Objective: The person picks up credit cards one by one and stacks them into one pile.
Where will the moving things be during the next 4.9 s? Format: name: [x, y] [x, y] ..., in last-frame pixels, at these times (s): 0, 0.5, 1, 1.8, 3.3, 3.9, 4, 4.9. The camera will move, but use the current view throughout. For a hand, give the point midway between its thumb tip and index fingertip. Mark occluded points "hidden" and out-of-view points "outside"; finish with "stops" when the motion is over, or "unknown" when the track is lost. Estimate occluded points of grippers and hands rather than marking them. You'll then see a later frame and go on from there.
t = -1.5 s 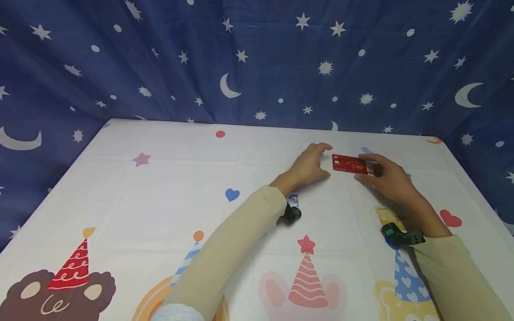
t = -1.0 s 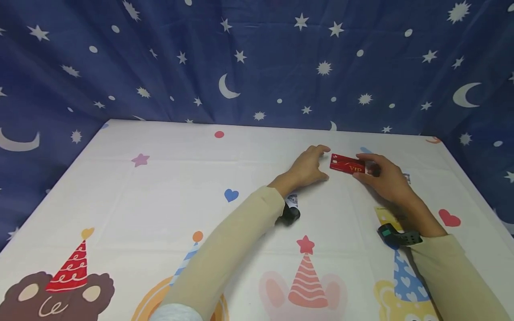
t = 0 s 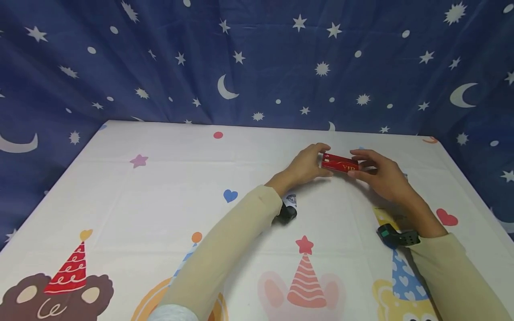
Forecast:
red VIP card: [341, 163] [338, 163] [333, 157] [314, 164] [280, 194] [279, 198] stops
left hand: [330, 160] [327, 156] [320, 149] [301, 156] [267, 187] [267, 195] stops
right hand: [349, 163] [347, 161] [347, 159] [330, 164] [295, 195] [290, 200] stops

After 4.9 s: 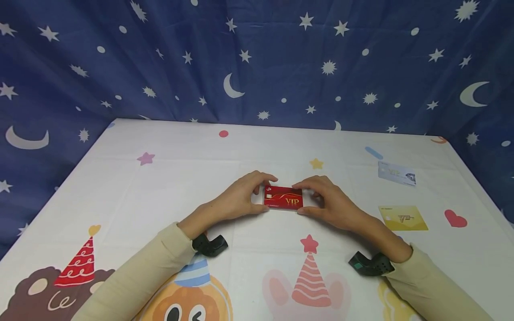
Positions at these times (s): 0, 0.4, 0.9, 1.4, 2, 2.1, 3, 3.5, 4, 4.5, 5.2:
right hand: [295, 201] [295, 201] [295, 201] [294, 202] [294, 202] [294, 202] [305, 190] [351, 175] [394, 167] [407, 168] [408, 175]

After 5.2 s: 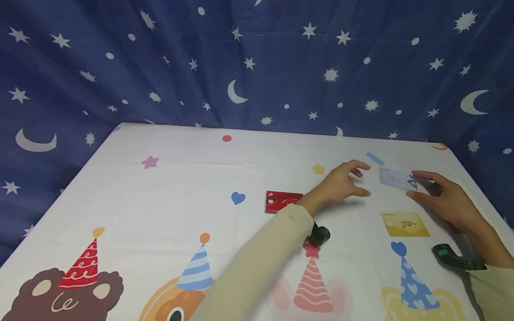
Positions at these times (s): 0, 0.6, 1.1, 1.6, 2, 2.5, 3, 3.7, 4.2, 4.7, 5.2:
pale blue VIP card: [398, 179] [399, 179] [394, 182] [392, 183] [391, 179] [386, 176] [383, 174] [368, 172] [355, 176] [333, 177] [309, 184]
left hand: [368, 181] [373, 181] [375, 184] [377, 184] [373, 177] [371, 168] [367, 167] [351, 168] [334, 171] [314, 171] [293, 177]
right hand: [410, 181] [406, 181] [400, 185] [398, 186] [397, 185] [395, 179] [393, 177] [387, 179] [368, 183] [346, 181] [322, 188]

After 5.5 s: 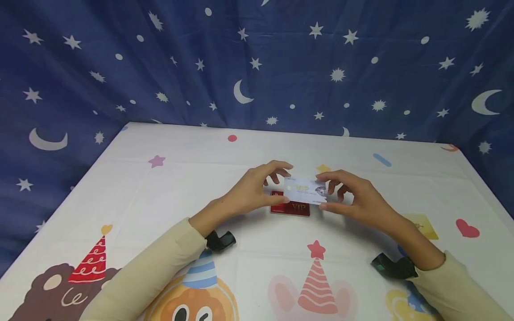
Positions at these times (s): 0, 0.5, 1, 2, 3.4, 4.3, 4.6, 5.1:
pale blue VIP card: [305, 191] [294, 198] [292, 200] stops
left hand: [289, 184] [279, 192] [278, 195] stops
right hand: [318, 194] [306, 200] [303, 202] stops

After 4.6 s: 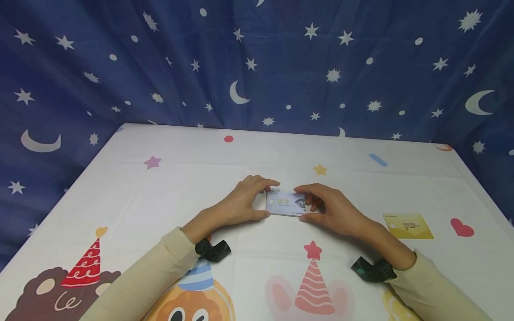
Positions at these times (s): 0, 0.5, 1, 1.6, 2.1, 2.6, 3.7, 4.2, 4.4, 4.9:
left hand: [273, 200] [273, 199] [273, 200] [301, 196] [359, 211] [395, 224] [398, 224] stops
right hand: [298, 206] [298, 206] [298, 206] [331, 202] [384, 203] [419, 210] [417, 225] [420, 227] [420, 227] [416, 226]

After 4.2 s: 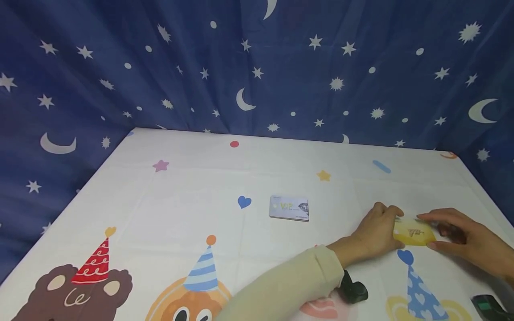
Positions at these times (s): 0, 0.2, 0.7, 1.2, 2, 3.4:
gold VIP card: [414, 232] [414, 231] [414, 231] [409, 222] [378, 211] [293, 209]
left hand: [401, 229] [402, 229] [404, 226] [396, 214] [357, 202] [281, 205]
right hand: [424, 233] [425, 233] [421, 232] [420, 226] [390, 211] [306, 211]

